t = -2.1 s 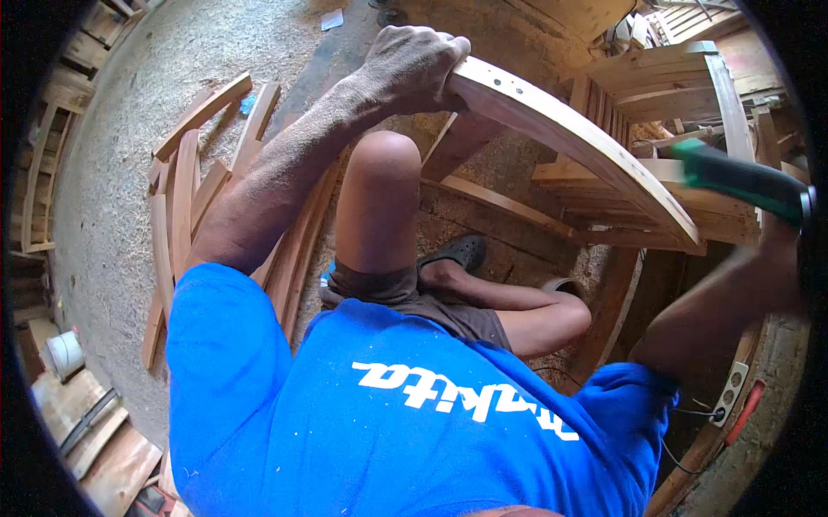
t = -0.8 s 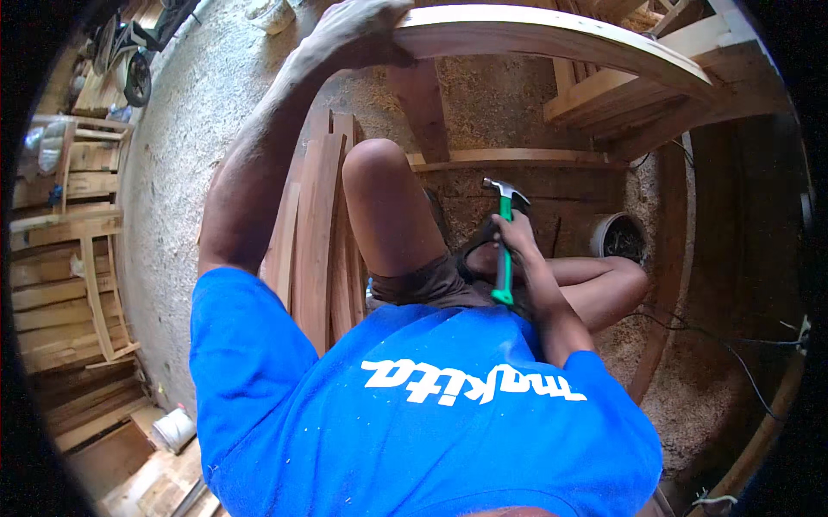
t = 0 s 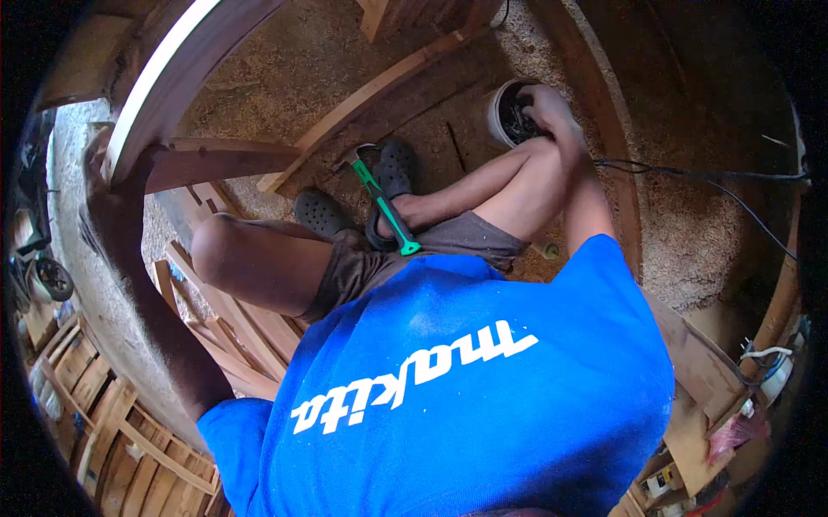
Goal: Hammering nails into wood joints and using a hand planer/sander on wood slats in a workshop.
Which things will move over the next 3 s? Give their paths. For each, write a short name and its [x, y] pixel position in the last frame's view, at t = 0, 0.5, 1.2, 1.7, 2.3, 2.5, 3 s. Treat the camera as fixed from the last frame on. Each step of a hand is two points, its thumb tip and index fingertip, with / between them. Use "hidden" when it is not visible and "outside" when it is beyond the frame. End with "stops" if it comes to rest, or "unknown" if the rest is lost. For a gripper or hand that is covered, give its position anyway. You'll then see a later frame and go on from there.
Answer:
green-handled claw hammer: [380, 199] [380, 199] [376, 198] [400, 169] [206, 201] [72, 276] hidden
wooden frame with curved rails: [213, 32] [205, 66] [278, 12] [222, 75] [155, 160] [155, 157] [147, 167]
long steel nail: hidden [490, 80] [103, 246] [123, 206] [125, 228] stops
left hand: [141, 152]/[108, 136] [108, 169]/[76, 157] [122, 244]/[119, 236] [120, 233]/[119, 237] [128, 241]/[120, 244] stops
right hand: [526, 104]/[524, 93] [521, 63]/[514, 65] [352, 179]/[368, 159] [388, 180]/[398, 166] [291, 178]/[254, 59] [175, 203]/[127, 42] [160, 71]/[101, 43]

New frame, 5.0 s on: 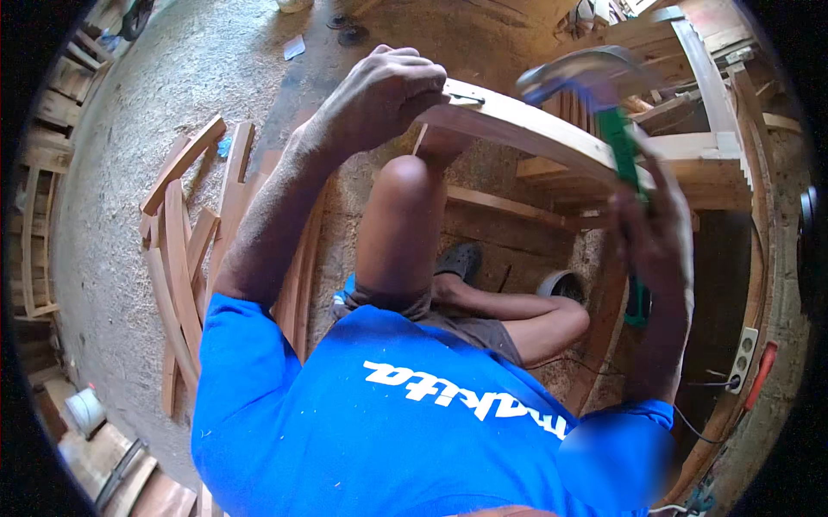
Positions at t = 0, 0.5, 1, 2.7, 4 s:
green-handled claw hammer: [625, 162] [710, 246] [699, 272] hidden [706, 298]
wooden frame with curved rails: [543, 133] [551, 108] [546, 93] [549, 99] [560, 107]
long steel nail: [463, 97] hidden hidden [639, 173] [653, 191]
left hand: [443, 95]/[430, 89] [479, 36]/[461, 31] outside [643, 182]/[644, 178] [643, 183]/[639, 179]
right hand: [624, 182]/[631, 133] [703, 258]/[711, 226] [697, 288]/[702, 267] unknown

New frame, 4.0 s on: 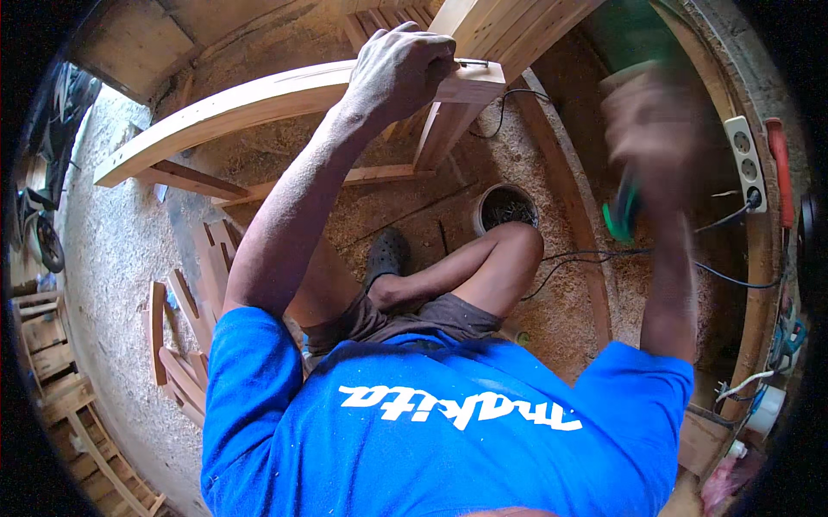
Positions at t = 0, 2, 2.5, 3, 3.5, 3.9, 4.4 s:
green-handled claw hammer: [637, 136] [377, 263] [377, 263] [377, 263] [405, 248] [617, 179] [461, 178]
wooden frame with curved rails: [285, 97] outside [227, 110] [253, 111] [302, 102] [342, 90] [316, 78]
left hand: [449, 64]/[441, 65] [190, 196]/[189, 190] [161, 171]/[149, 161] [164, 177]/[156, 165] [165, 202]/[166, 190] [151, 188]/[149, 178] [171, 179]/[170, 164]
right hand: [642, 119]/[635, 87] outside [315, 85]/[350, 50] [382, 203]/[388, 191] [405, 246]/[411, 246] [612, 162]/[610, 160] [493, 198]/[487, 166]

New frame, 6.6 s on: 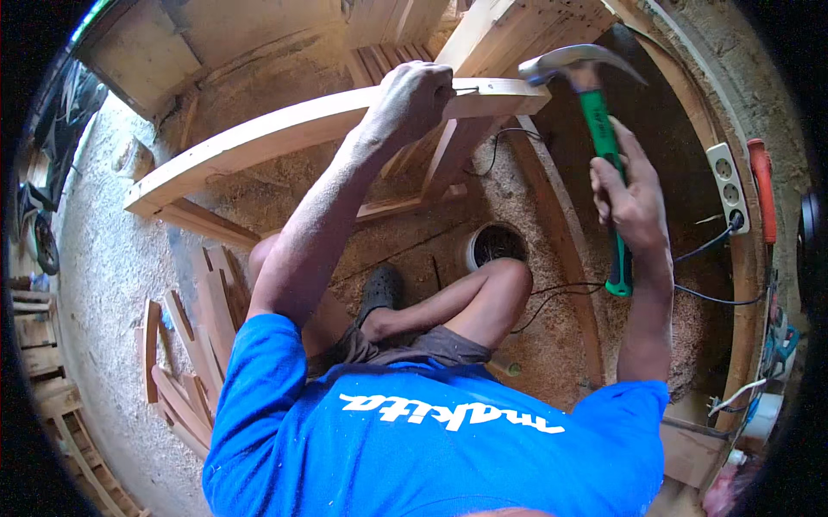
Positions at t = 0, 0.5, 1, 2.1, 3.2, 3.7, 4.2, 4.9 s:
green-handled claw hammer: [603, 145] [739, 151] [632, 88] [571, 295] [429, 211] [56, 233] [67, 257] [167, 206]
wooden frame with curved rails: [317, 123] [325, 118] [289, 127] [366, 123] [293, 151] [276, 157] [263, 166] [225, 199]
long steel nail: [464, 89] [480, 83] [451, 76] hidden hidden hidden hidden [171, 205]
left hand: [451, 85]/[443, 83] [469, 80]/[457, 83] [470, 83]/[460, 84] [345, 138]/[299, 117] [196, 206]/[159, 194] [233, 195]/[215, 168] [197, 197]/[189, 177] [167, 217]/[163, 218]
right hand: [595, 164]/[600, 120] [737, 155]/[724, 139] [681, 145]/[678, 132] [558, 297]/[567, 274] [498, 181]/[503, 116] [148, 169]/[140, 167] [127, 149]/[109, 138] [298, 122]/[265, 73]

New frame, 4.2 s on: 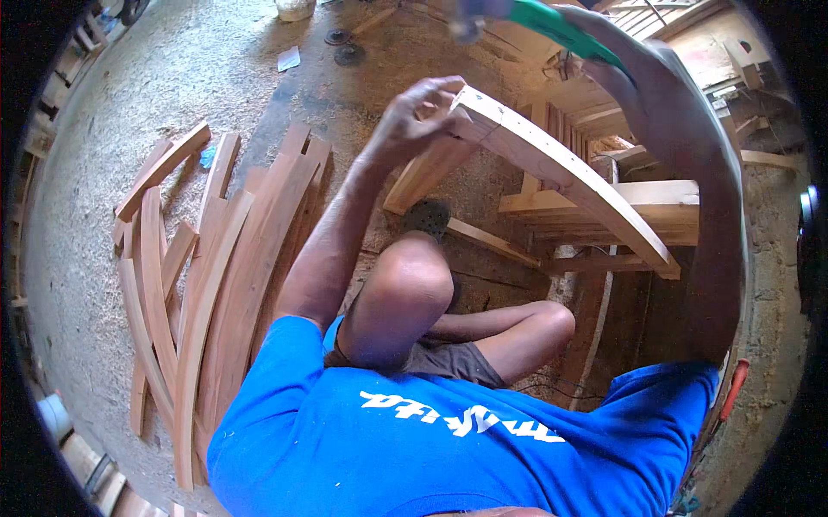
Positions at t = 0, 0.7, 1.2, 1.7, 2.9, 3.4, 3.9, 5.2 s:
green-handled claw hammer: [569, 36] [658, 192] [747, 169] [566, 145] [755, 231] [623, 165] [655, 173] [742, 243]
wooden frame with curved rails: [569, 171] [571, 174] [580, 181] [550, 159] [583, 187] [572, 173] [584, 183] [693, 182]
long steel nail: hidden [457, 93] [464, 95] [455, 94] [482, 105] [481, 105] [486, 104] hidden
left hand: [460, 110]/[461, 87] [442, 95]/[431, 90] [449, 94]/[435, 89] [445, 96]/[431, 90] [469, 104]/[454, 97] [468, 104]/[457, 98] [470, 99]/[454, 94] outside
right hand: [599, 69]/[574, 24] [653, 203]/[661, 161] [735, 174]/[735, 144] [591, 165]/[589, 130] [765, 187]/[759, 158] [620, 178]/[621, 127] [646, 161]/[650, 142] [712, 194]/[713, 185]

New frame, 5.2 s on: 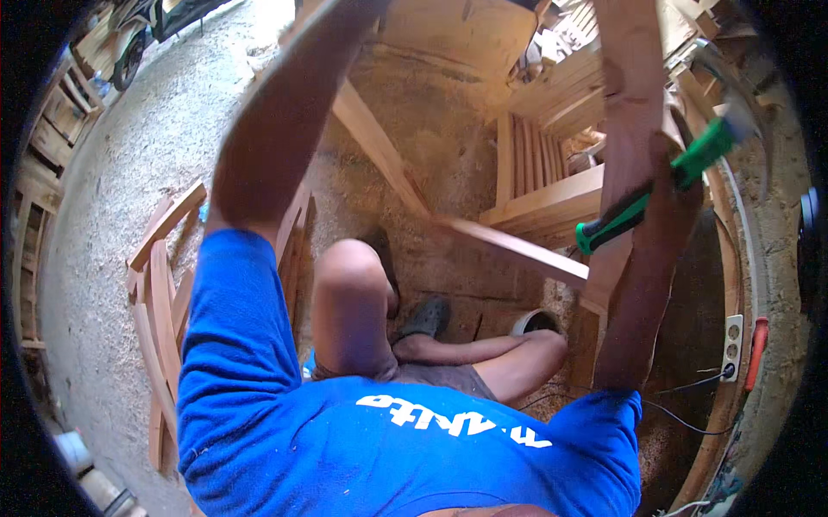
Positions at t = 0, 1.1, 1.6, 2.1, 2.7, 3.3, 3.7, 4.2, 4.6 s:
green-handled claw hammer: [686, 168] [701, 163] [746, 220] [775, 217] [578, 305] [430, 316] [458, 321] stops
wooden frame with curved rails: [627, 136] [518, 86] [532, 84] [528, 89] [541, 82] [548, 129] [553, 131] [528, 107] [520, 111]
long steel nail: hidden [549, 36] [569, 40] [567, 39] [583, 44] hidden hidden hidden hidden
left hand: outside [538, 91]/[534, 47] [552, 101]/[547, 51] [551, 92]/[551, 45] [572, 93]/[565, 51] [557, 129]/[577, 94] [553, 127]/[579, 78] [606, 49]/[587, 9] [483, 31]/[470, 1]
right hand: [650, 138]/[654, 132] [673, 150]/[678, 109] [742, 172]/[744, 166] unknown

